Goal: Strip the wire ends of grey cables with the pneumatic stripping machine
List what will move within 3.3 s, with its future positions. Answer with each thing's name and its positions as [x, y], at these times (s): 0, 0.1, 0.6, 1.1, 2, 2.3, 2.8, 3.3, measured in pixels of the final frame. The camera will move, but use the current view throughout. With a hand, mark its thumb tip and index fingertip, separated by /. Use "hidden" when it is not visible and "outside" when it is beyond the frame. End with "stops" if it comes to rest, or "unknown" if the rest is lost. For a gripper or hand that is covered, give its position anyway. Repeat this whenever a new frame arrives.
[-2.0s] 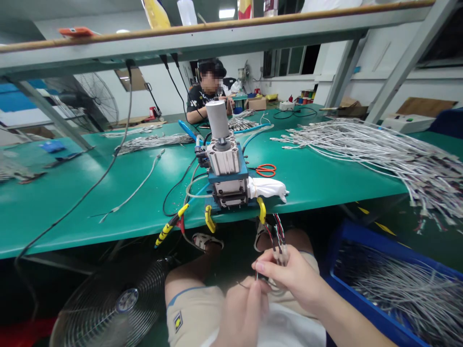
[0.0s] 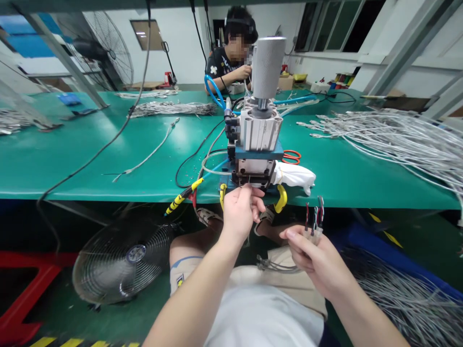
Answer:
bunch of grey cables: [313, 233] [313, 235] [311, 239] [308, 237] [308, 242] [305, 237] [296, 242] [297, 243]
single grey cable: [250, 200] [251, 201] [249, 202] [248, 199] [249, 202] [256, 226] [258, 244] [260, 254]
left hand: [252, 183]/[263, 194] [252, 183]/[263, 195] [251, 183]/[262, 193] [250, 183]/[261, 192] [251, 186]/[261, 198] [255, 223]/[270, 237] [258, 247]/[266, 278] [259, 257]/[270, 270]
right hand: [288, 230]/[283, 238] [288, 231]/[282, 238] [284, 233]/[280, 242] [281, 233]/[278, 241] [280, 236]/[276, 244] [275, 232]/[270, 235] [260, 242]/[262, 247] [259, 241]/[263, 253]

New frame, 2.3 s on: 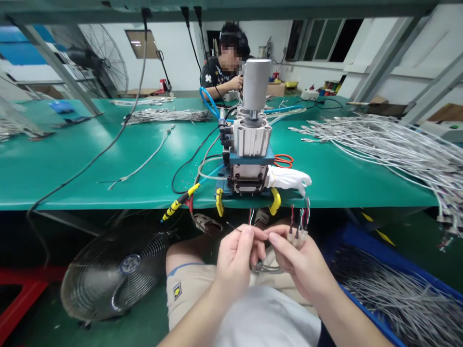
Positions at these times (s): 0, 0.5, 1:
bunch of grey cables: [297, 237] [288, 242] [289, 243]
single grey cable: [251, 228] [253, 246] [255, 255]
left hand: [250, 225]/[265, 238] [254, 249]/[262, 279] [255, 258]/[265, 271]
right hand: [269, 233]/[265, 237] [255, 244]/[257, 248] [254, 242]/[258, 254]

